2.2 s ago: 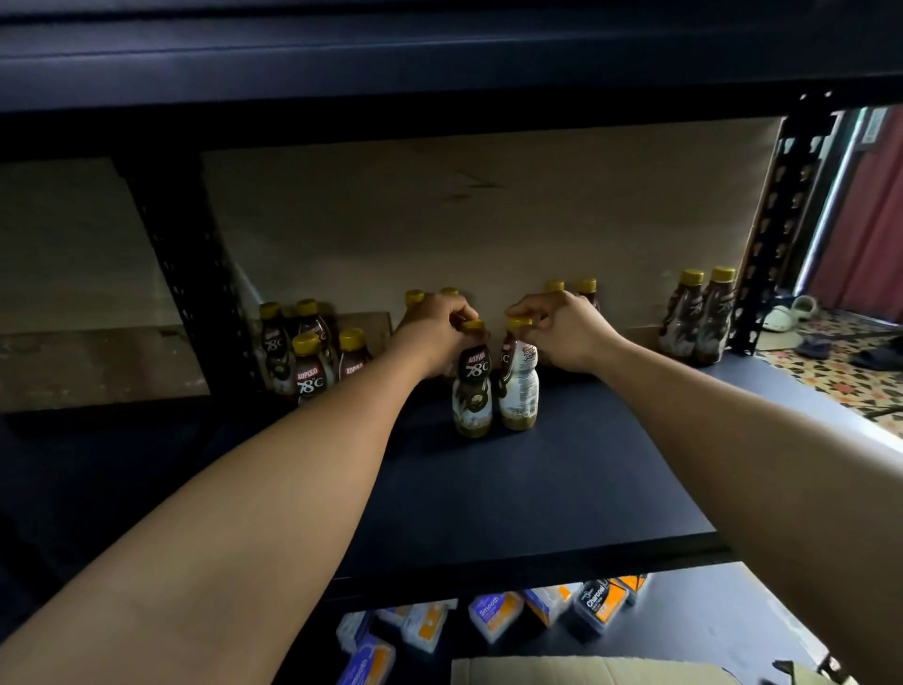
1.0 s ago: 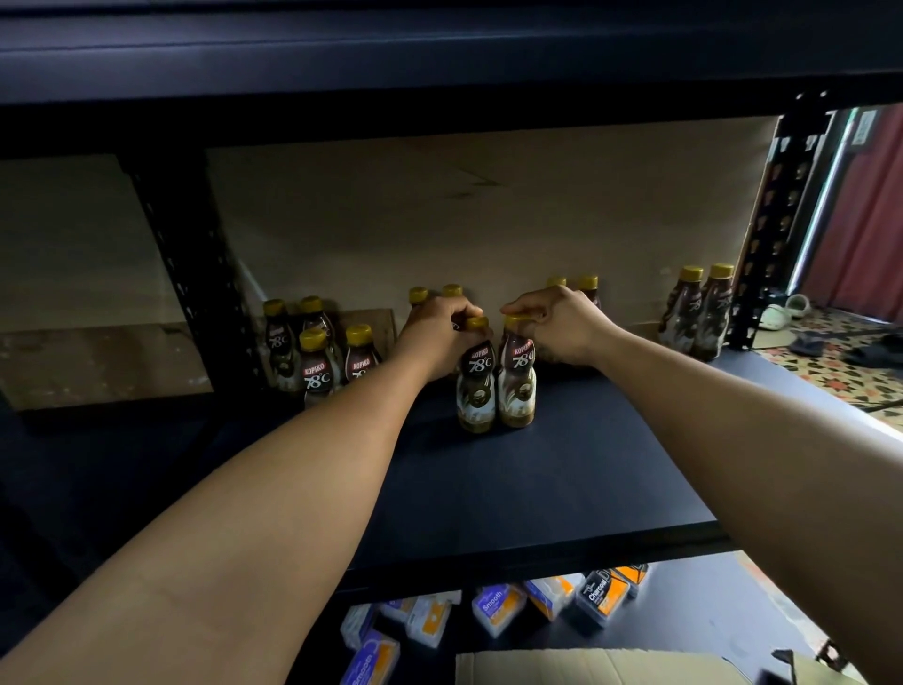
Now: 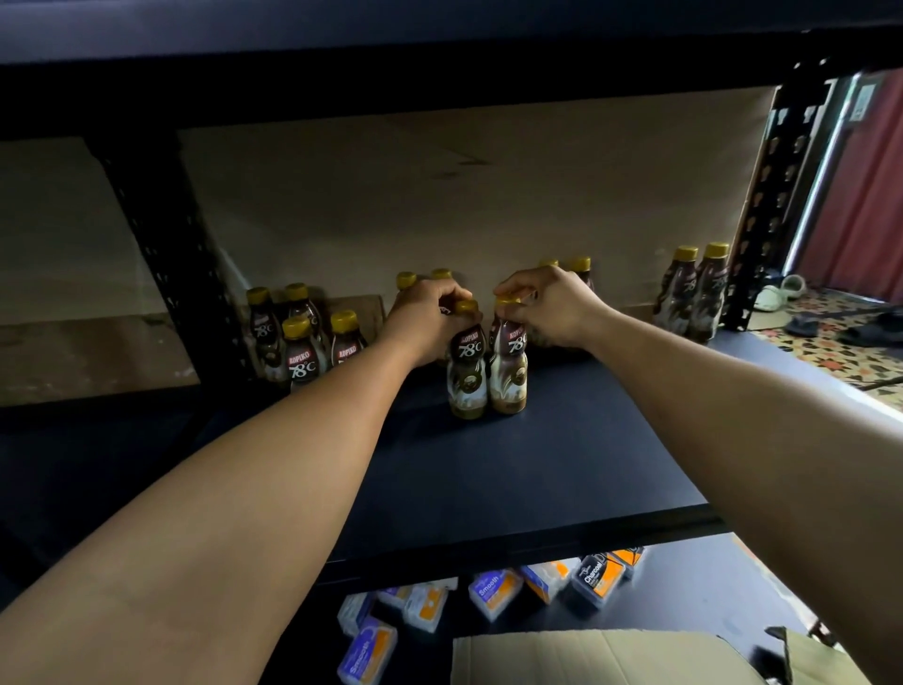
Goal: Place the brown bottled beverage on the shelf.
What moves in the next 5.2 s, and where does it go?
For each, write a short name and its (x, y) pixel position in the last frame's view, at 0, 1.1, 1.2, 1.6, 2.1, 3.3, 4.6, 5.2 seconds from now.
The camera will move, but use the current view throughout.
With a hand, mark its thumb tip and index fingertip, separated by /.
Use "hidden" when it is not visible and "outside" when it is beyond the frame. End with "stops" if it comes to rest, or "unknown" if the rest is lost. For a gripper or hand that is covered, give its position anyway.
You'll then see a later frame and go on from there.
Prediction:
left hand: (480, 313)/(474, 296) (488, 305)/(485, 293) (489, 305)/(485, 291) (490, 304)/(486, 293) (490, 317)/(473, 278) outside outside outside
right hand: (502, 307)/(497, 291) (509, 303)/(502, 283) (511, 302)/(503, 282) (512, 306)/(505, 285) (514, 319)/(516, 280) outside outside outside

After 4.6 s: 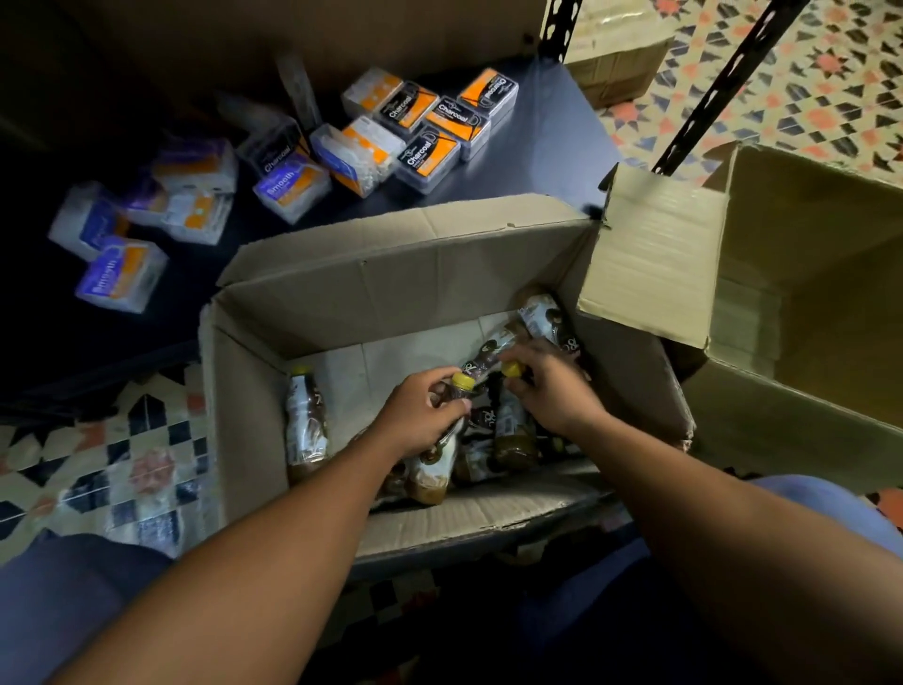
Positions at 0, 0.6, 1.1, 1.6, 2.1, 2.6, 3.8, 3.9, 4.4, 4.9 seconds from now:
brown coffee bottle with yellow cap: (439, 445) (364, 402) (293, 294) hidden hidden hidden hidden hidden hidden hidden
brown coffee bottle with yellow cap: (514, 419) (435, 388) (365, 299) hidden hidden hidden hidden hidden hidden hidden
left hand: (469, 403)/(464, 374) (378, 355)/(357, 341) (338, 235)/(314, 196) unknown
right hand: (511, 380)/(496, 358) (428, 345)/(428, 318) (366, 242)/(376, 192) outside unknown

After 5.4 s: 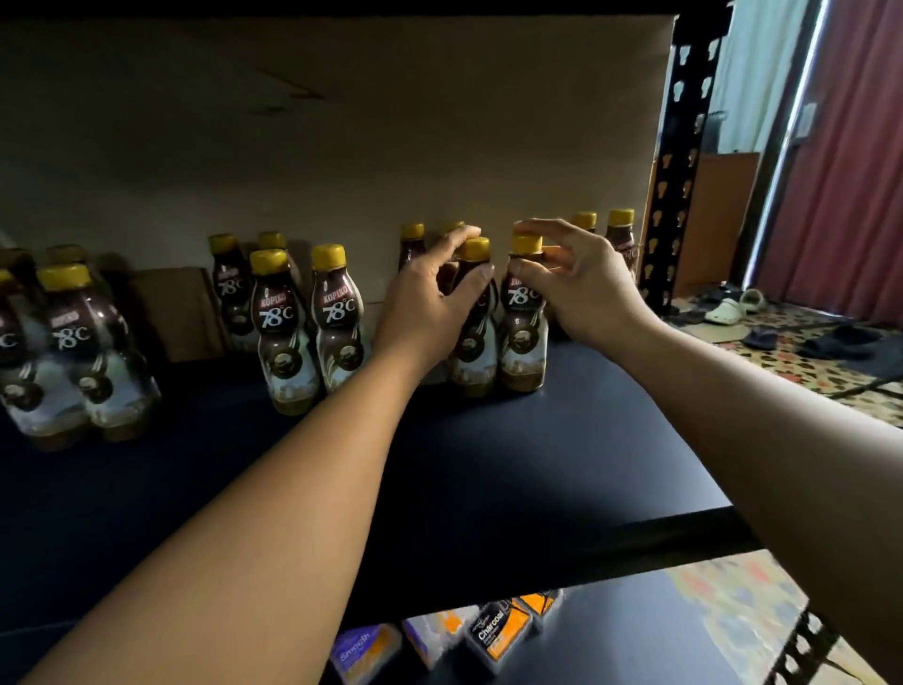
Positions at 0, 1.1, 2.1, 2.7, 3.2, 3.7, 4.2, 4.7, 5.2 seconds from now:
brown coffee bottle with yellow cap: (474, 322) (489, 324) (494, 320) (497, 318) (499, 314) (504, 315) stops
brown coffee bottle with yellow cap: (523, 316) (540, 318) (544, 316) (545, 312) (549, 312) stops
left hand: (487, 263)/(475, 225) (497, 294)/(473, 271) (506, 298)/(465, 260) (507, 274)/(478, 216) (510, 289)/(476, 253) (509, 295)/(476, 227) (511, 288)/(488, 223) stops
right hand: (511, 263)/(513, 225) (528, 297)/(560, 221) (533, 297)/(565, 223) (538, 271)/(551, 206) (542, 285)/(563, 218) (548, 281)/(569, 213) stops

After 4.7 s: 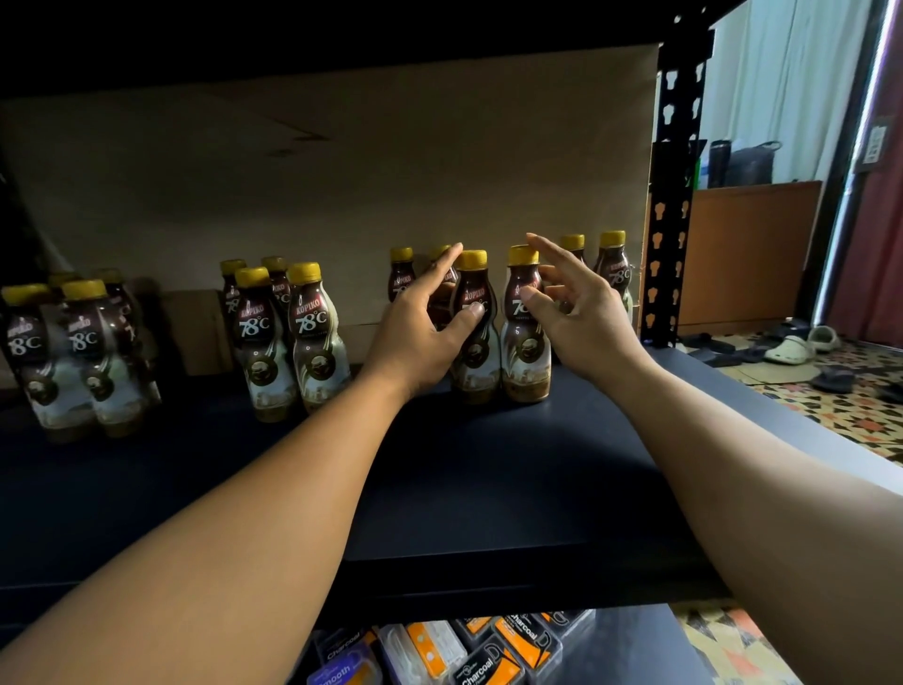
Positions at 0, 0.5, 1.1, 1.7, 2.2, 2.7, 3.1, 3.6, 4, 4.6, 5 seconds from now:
brown coffee bottle with yellow cap: (476, 331) (475, 330) (468, 291) stops
brown coffee bottle with yellow cap: (525, 326) (525, 326) (547, 318) stops
left hand: (478, 302)/(455, 239) (476, 304)/(454, 242) (453, 337)/(413, 274) (381, 411)/(368, 401) outside outside outside outside outside outside outside
right hand: (519, 291)/(531, 229) (520, 292)/(532, 230) (528, 281)/(536, 243) (444, 377)/(458, 370) outside outside outside outside outside outside outside

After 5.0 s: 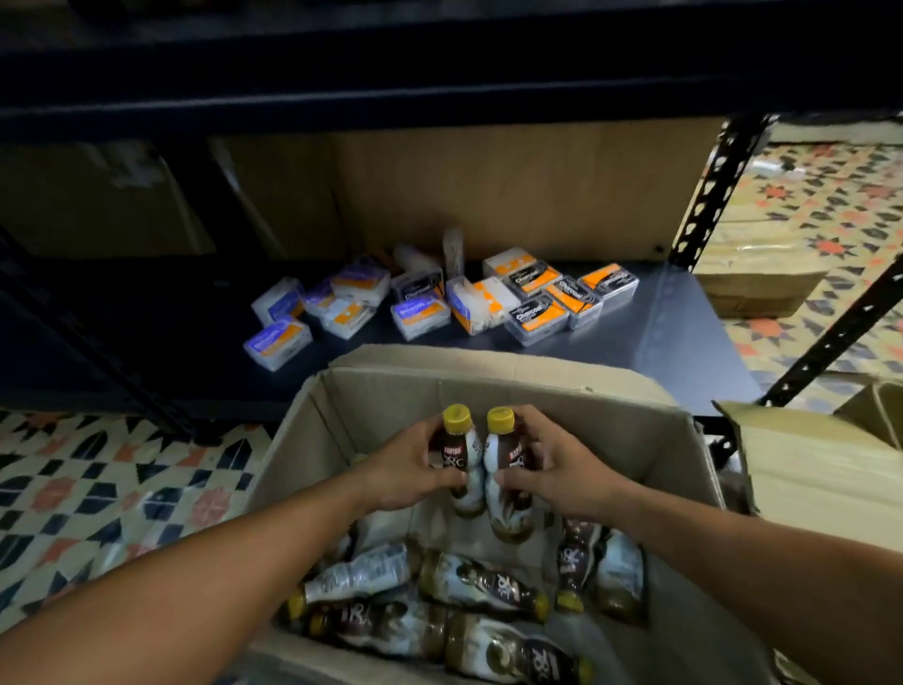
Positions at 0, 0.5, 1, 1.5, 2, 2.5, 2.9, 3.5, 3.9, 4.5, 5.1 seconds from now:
brown coffee bottle with yellow cap: (461, 460) (523, 126) outside outside outside outside outside outside outside outside outside
brown coffee bottle with yellow cap: (508, 475) (615, 186) outside outside outside outside outside outside outside outside outside
left hand: (463, 475)/(468, 436) (568, 125)/(533, 41) outside outside outside outside outside outside outside outside outside
right hand: (495, 482)/(490, 421) (616, 166)/(643, 9) outside outside outside outside outside outside outside outside outside

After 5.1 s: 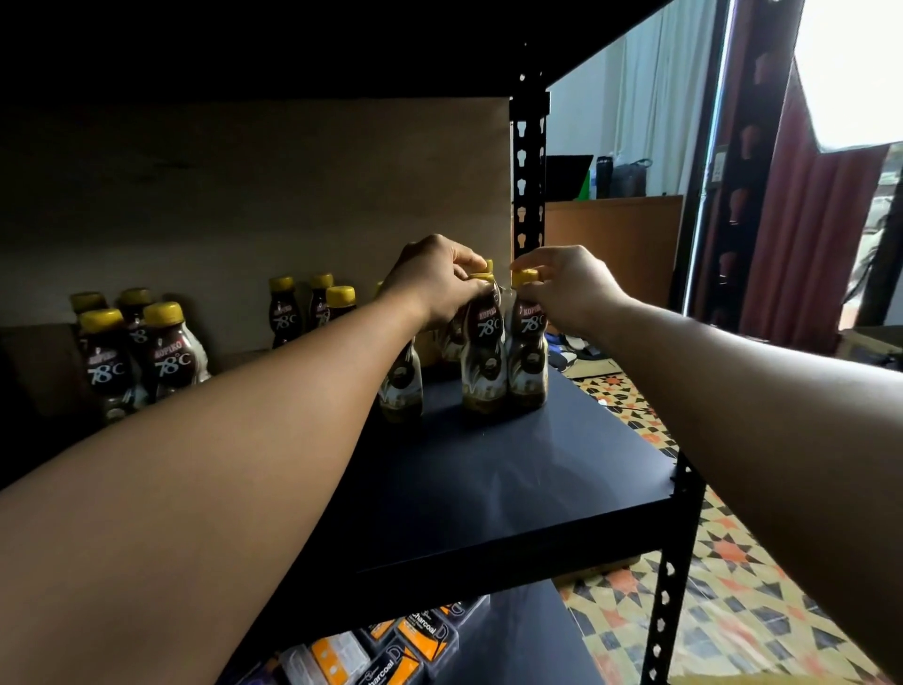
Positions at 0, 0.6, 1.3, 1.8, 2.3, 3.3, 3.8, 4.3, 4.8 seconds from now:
left hand: (489, 280)/(484, 260) (487, 291)/(484, 264) (482, 318)/(472, 292) (381, 586)/(381, 545) outside outside outside outside outside
right hand: (524, 285)/(511, 265) (531, 293)/(516, 264) (524, 309)/(520, 273) (378, 545)/(371, 539) outside outside outside outside outside

